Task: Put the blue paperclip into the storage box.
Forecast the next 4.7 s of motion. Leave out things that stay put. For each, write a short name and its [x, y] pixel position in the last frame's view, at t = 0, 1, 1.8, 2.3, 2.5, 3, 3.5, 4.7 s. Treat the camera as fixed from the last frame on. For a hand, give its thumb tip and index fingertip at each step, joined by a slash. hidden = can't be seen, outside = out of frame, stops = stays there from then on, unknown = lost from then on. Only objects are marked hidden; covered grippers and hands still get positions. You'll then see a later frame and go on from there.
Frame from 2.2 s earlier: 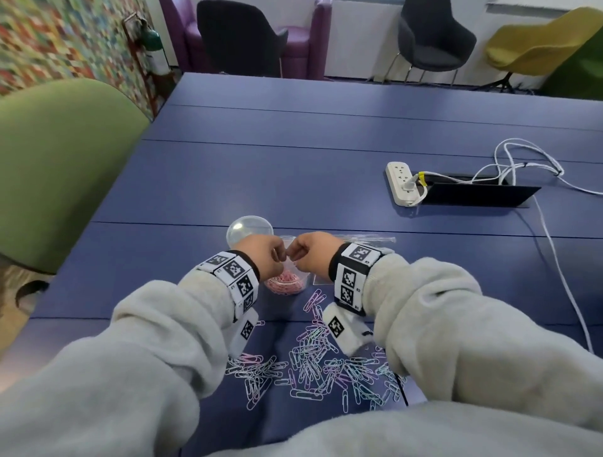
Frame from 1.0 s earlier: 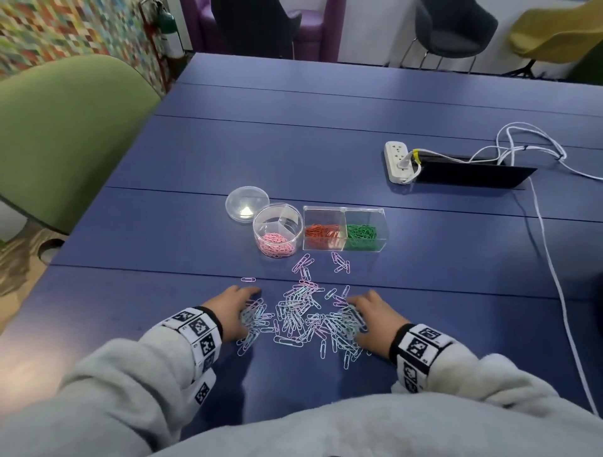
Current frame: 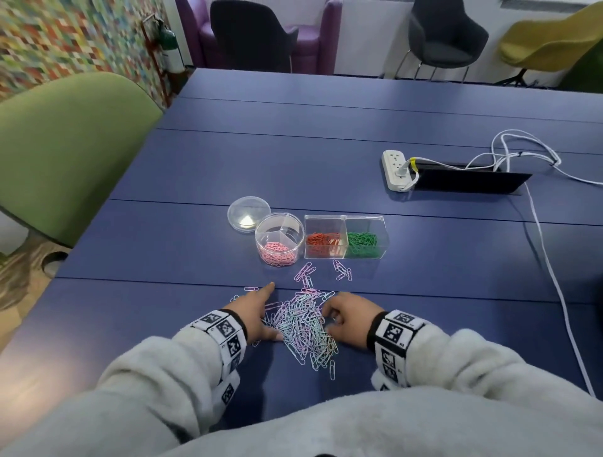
left hand: [286, 334]/[271, 278] [289, 284]/[298, 265] [271, 299]/[284, 280] [267, 305]/[281, 283] [267, 305]/[282, 283] [265, 304]/[280, 285] [264, 304]/[280, 286] [271, 310]/[277, 283]
right hand: [325, 324]/[322, 312] [317, 294]/[315, 292] [332, 313]/[330, 308] [340, 313]/[329, 313] [337, 325]/[336, 321] [332, 313]/[326, 311] [307, 263]/[304, 262] [340, 316]/[343, 289]

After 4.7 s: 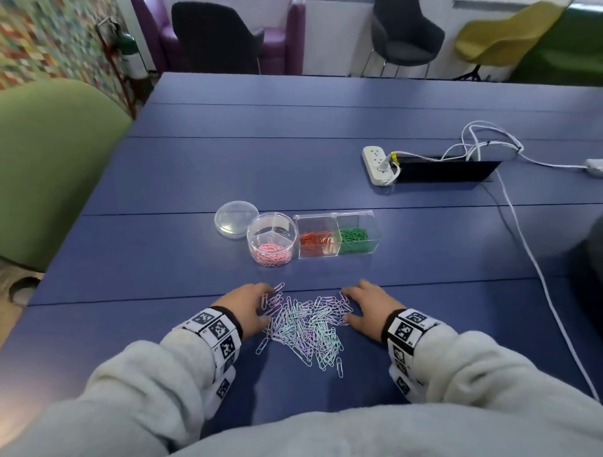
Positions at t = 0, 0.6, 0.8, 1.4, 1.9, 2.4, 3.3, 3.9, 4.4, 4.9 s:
bunch of light blue paperclips: hidden hidden hidden hidden hidden hidden [352, 300] [303, 292] [275, 295] [260, 298]
left hand: [271, 316]/[274, 287] [268, 304]/[259, 291] [274, 303]/[260, 293] [263, 298]/[264, 300] [260, 304]/[261, 303] [291, 326]/[292, 305] [296, 310]/[297, 295] [302, 261]/[317, 290] [283, 275]/[281, 295] [253, 248]/[280, 291]
right hand: [340, 314]/[340, 287] [340, 304]/[335, 303] [344, 296]/[338, 297] [359, 285]/[349, 285] [354, 301]/[348, 305] [317, 343]/[313, 310] [349, 307]/[350, 302] [303, 294]/[301, 289] [337, 314]/[324, 308] [331, 340]/[325, 330]

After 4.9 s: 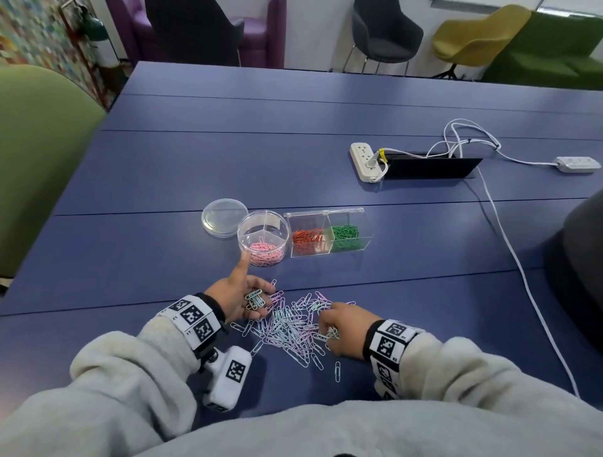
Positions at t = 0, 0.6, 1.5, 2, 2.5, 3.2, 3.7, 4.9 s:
bunch of light blue paperclips: [254, 300] [273, 312] [281, 307] [276, 306] [265, 300] [251, 308] [261, 319] [252, 309]
left hand: [246, 248]/[274, 291] [283, 277]/[291, 308] [282, 260]/[302, 302] [286, 273]/[286, 301] [270, 284]/[280, 295] [253, 280]/[267, 298] [267, 294]/[278, 311] [268, 285]/[258, 302]
right hand: [327, 339]/[320, 329] [330, 316]/[335, 310] [311, 291]/[310, 287] [321, 300]/[308, 296] [331, 371]/[332, 330] [332, 357]/[326, 329] [339, 343]/[328, 330] [332, 340]/[333, 337]

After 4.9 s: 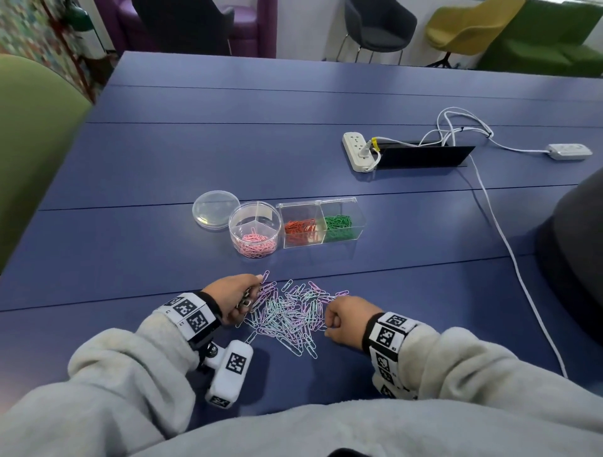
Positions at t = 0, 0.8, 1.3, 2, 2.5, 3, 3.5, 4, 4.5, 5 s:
bunch of light blue paperclips: [245, 300] [257, 306] [235, 299] [245, 302] [261, 305] [244, 300] [247, 305] [263, 300] [256, 289] hidden
left hand: [260, 276]/[250, 293] [266, 273]/[267, 303] [244, 279]/[242, 295] [254, 275]/[256, 301] [272, 273]/[271, 303] [254, 270]/[255, 298] [254, 274]/[258, 303] [269, 267]/[274, 292] [266, 266]/[269, 284] [239, 199]/[241, 205]
right hand: [325, 329]/[326, 326] [306, 292]/[302, 292] [303, 324]/[309, 306] [305, 298]/[311, 294] [288, 283]/[288, 280] [306, 320]/[306, 306] [317, 320]/[317, 315] [273, 289]/[273, 291] [297, 267]/[288, 267] [333, 281]/[331, 283]

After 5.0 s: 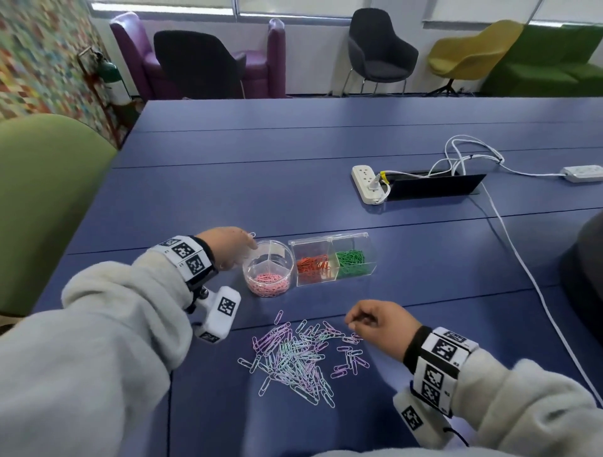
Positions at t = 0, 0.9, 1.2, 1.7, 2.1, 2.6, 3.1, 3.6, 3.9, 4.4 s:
round clear storage box: [269, 269] [269, 269] [269, 269] [269, 269] [269, 269] [255, 279] [230, 283] [226, 284] [223, 286] [219, 286]
clear rectangular box of red and green clips: [333, 259] [333, 259] [333, 259] [333, 259] [333, 259] [321, 259] [294, 258] stops
single light blue paperclip: hidden hidden hidden hidden hidden [269, 241] [269, 241] [268, 245] [251, 249] hidden
left hand: [252, 240]/[255, 247] [263, 253]/[266, 246] [263, 240]/[273, 242] [260, 239]/[283, 241] [241, 236]/[253, 234] [230, 274]/[234, 264] [207, 278]/[210, 268] [203, 280]/[208, 268] [201, 279]/[205, 268] [196, 280]/[200, 269]
right hand: [348, 323]/[346, 326] [370, 339]/[369, 339] [361, 346]/[359, 329] [368, 346]/[364, 335] [368, 342]/[365, 336] [321, 248]/[319, 248] [265, 238]/[271, 226] [269, 249]/[274, 238] [257, 242]/[257, 240] [252, 261]/[254, 256]

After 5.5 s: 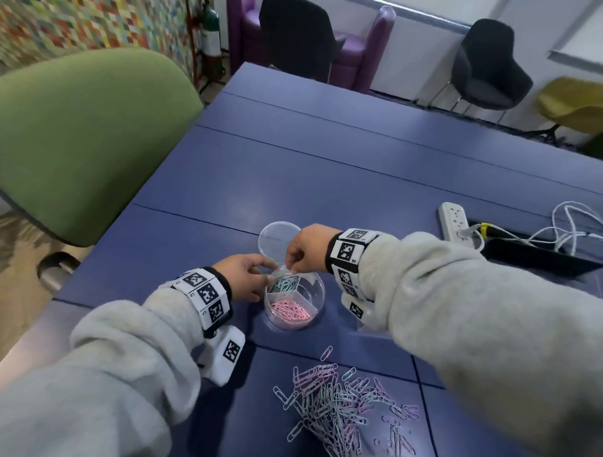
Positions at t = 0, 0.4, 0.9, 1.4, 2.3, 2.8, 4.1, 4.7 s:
round clear storage box: [294, 298] [327, 296] stops
clear rectangular box of red and green clips: [387, 312] [390, 313] [407, 309] stops
left hand: [273, 280]/[278, 271] [307, 285]/[304, 275] [301, 401]/[302, 389] [295, 421]/[295, 410] [317, 442]/[302, 423] [305, 434]/[302, 435] outside/[346, 445] [335, 452]/[339, 440]
right hand: [293, 266]/[288, 266] [391, 310]/[382, 306] [421, 429]/[412, 412] [402, 438]/[404, 398] [389, 424]/[378, 413] [370, 420]/[367, 422] [392, 433]/[398, 425] [395, 427]/[393, 421]

